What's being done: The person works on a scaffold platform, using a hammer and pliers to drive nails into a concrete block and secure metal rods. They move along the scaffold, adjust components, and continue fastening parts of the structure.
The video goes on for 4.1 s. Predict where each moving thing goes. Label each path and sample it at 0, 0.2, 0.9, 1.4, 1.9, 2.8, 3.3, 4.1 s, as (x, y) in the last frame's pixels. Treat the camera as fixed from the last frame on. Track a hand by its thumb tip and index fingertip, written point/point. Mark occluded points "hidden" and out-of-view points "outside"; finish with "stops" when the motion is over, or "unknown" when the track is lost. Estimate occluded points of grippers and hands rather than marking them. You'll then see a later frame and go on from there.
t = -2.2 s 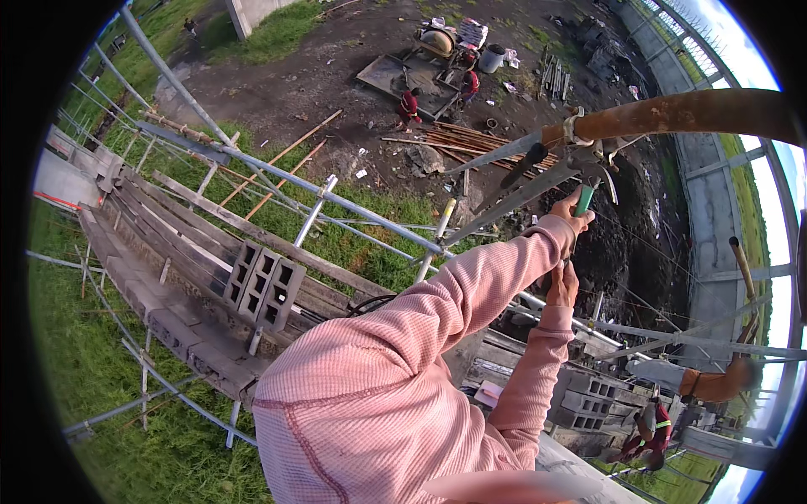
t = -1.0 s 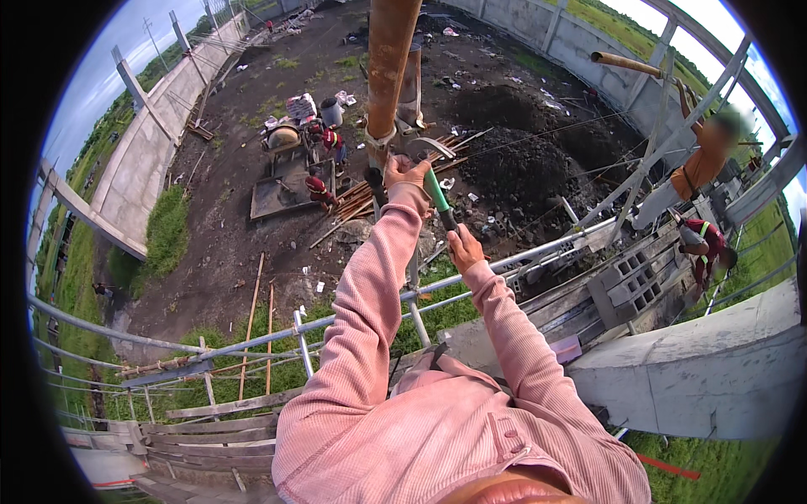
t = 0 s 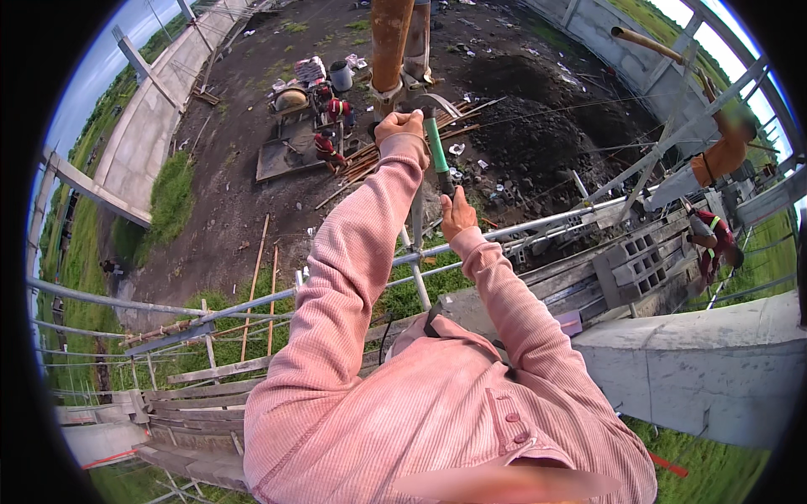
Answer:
green-handled claw hammer: (436, 149) (441, 161) (451, 150) (378, 120) (317, 155) (405, 313) (404, 313) (482, 347)
metal masonry trowel: hidden hidden hidden hidden hidden (470, 348) (468, 342) (400, 409)
left hand: (420, 111)/(419, 122) (427, 112)/(427, 124) (410, 128)/(404, 134) (407, 163)/(412, 163) (424, 276)/(427, 284) (405, 321)/(400, 320) (401, 318)/(400, 318) (475, 348)/(473, 344)
right hand: (441, 193)/(452, 193) (438, 196)/(447, 192) (475, 189)/(462, 207) (419, 204)/(424, 200) (431, 206)/(433, 196) (445, 349)/(440, 351) (442, 340)/(445, 349) (385, 392)/(377, 391)

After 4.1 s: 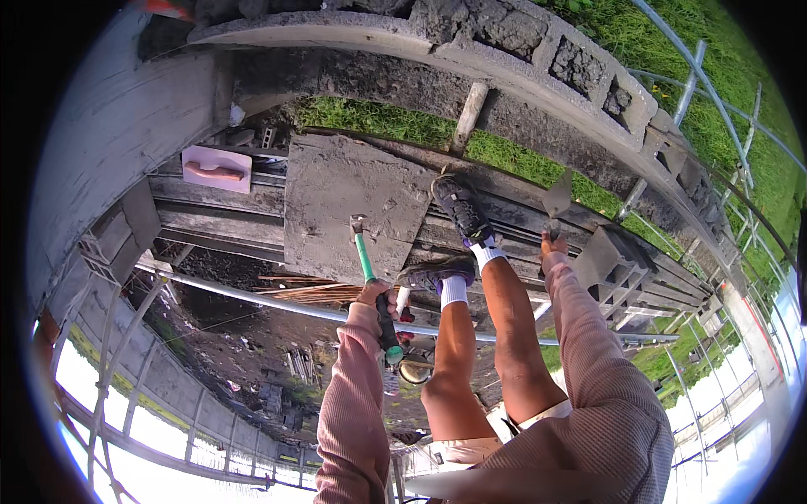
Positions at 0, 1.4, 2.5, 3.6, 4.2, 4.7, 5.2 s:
green-handled claw hammer: (368, 270) (309, 173) (295, 101) (359, 62) (374, 61) (367, 68) (486, 145)
metal masonry trowel: (556, 208) (566, 231) hidden hidden hidden hidden hidden
pink plastering float: (216, 170) (216, 170) (216, 170) (212, 164) (199, 199) (226, 203) (212, 157)
left hand: (383, 281)/(382, 286) (316, 185)/(316, 195) (312, 86)/(339, 107) (226, 150)/(229, 147) (215, 193)/(214, 192) (247, 213)/(241, 208) (222, 165)/(223, 152)
right hand: (545, 229)/(551, 234) (429, 137)/(444, 97) (315, 125)/(316, 116) (402, 72)/(391, 50) (414, 77)/(402, 55) (401, 85)/(409, 66) (491, 186)/(503, 181)

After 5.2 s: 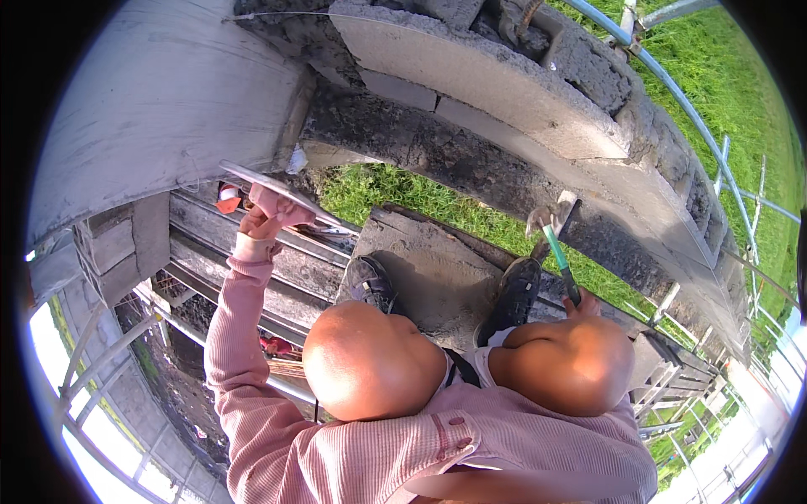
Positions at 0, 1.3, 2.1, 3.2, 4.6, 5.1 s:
green-handled claw hammer: (557, 256) (500, 169) hidden (467, 188) stops
pink plastering float: (284, 202) (275, 194) (260, 192) (277, 120) (291, 129) (239, 132)
left hand: (281, 217)/(284, 201) (289, 179)/(299, 173) (271, 187)/(288, 178) (221, 188)/(240, 169) (216, 126)/(246, 133) (205, 187)/(221, 173)
right hand: (565, 299)/(574, 294) (534, 195)/(539, 180) (337, 189)/(301, 168) (317, 135)/(328, 126) (333, 139)/(343, 130) (275, 153)/(283, 124)

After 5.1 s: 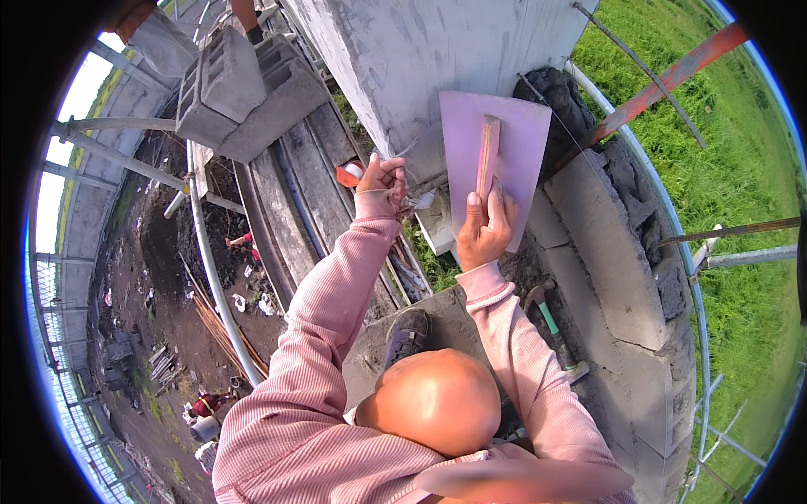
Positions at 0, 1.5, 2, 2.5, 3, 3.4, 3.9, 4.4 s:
pink plastering float: (490, 164) (457, 164) (486, 187) (463, 158) (493, 167) (499, 162) (469, 194) (427, 184)
left hand: (378, 153)/(398, 157) (460, 187)/(460, 180) (455, 197)/(466, 181) (398, 146)/(406, 147) (413, 164)/(420, 165) (417, 179)/(424, 169) (391, 165)/(413, 152) (385, 180)/(395, 152)
right hand: (473, 194)/(489, 180) (440, 193)/(456, 177) (479, 201)/(490, 170) (461, 163)/(473, 143) (474, 168)/(482, 141) (469, 165)/(477, 143) (452, 186)/(459, 181) (457, 160)/(438, 152)

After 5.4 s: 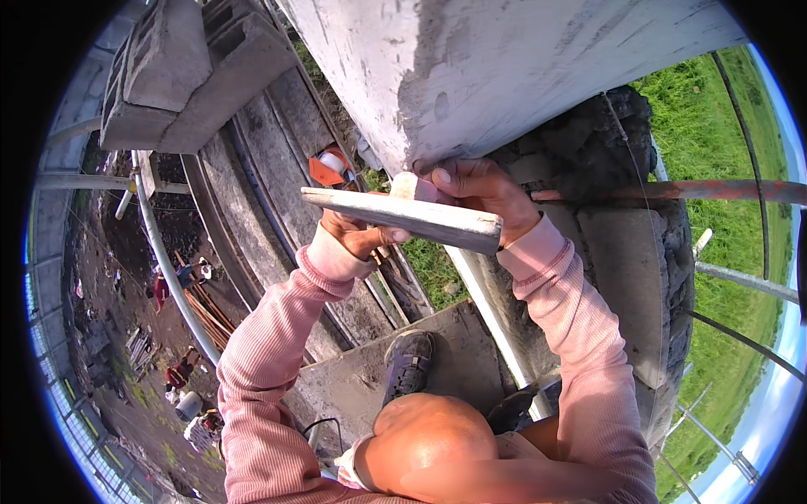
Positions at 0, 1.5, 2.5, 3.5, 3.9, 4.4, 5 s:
green-handled claw hammer: (548, 326) (548, 326) (541, 328) (649, 202) (656, 200) (651, 207) (626, 330)
pink plastering float: (406, 212) (416, 237) stops
steel nail: hidden (560, 73) (569, 81) (573, 84) (574, 85) (565, 86) (582, 131)
thin guide string: (636, 166) (612, 150) (613, 149) (613, 144) (610, 137) (603, 137) (626, 204)
left hand: (405, 237)/(407, 211) (558, 56)/(556, 81) (576, 68)/(570, 85) (576, 64)/(569, 81) (574, 67)/(567, 84) (570, 73)/(563, 87) (588, 127)/(578, 137)
right hand: (435, 174)/(416, 176) (561, 394)/(565, 387) (541, 357)/(546, 355) (645, 271)/(644, 260) (646, 267)/(649, 249) (636, 267)/(640, 252) (605, 373)/(603, 353)

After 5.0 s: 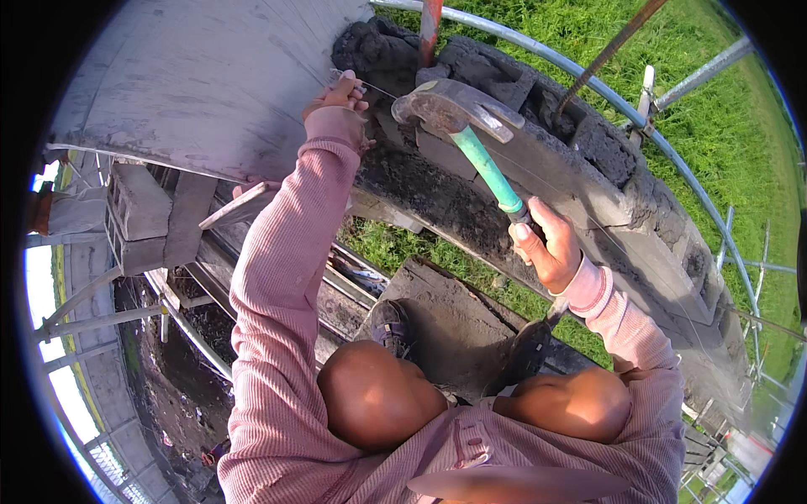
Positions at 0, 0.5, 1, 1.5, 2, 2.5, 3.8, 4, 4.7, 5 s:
green-handled claw hammer: (489, 174) (510, 258) (503, 243) stops
steel nail: (353, 79) (443, 164) (510, 242) (530, 261) (544, 265) (553, 265) (554, 271) (554, 271) (566, 295) (567, 295)
thin guide string: (380, 91) (480, 249) (607, 314) (613, 314) (619, 313) (624, 315) (624, 318) (624, 319) (640, 332) (636, 326)
left hand: (352, 74)/(357, 84) (464, 243)/(452, 249) (510, 246)/(509, 248) (529, 267)/(525, 271) (540, 275)/(531, 278) (549, 271)/(543, 276) (550, 280)/(545, 284) (548, 280)/(541, 284) (565, 295)/(561, 296) (567, 296)/(562, 295)
right hand: (514, 231)/(511, 216) (528, 284)/(530, 263) (522, 265)/(531, 248) (542, 266)/(537, 258) (554, 267)/(550, 265) (567, 271)/(564, 258) (564, 273)/(562, 272) (563, 273)/(560, 271) (587, 297)/(585, 298) (585, 300)/(581, 300)

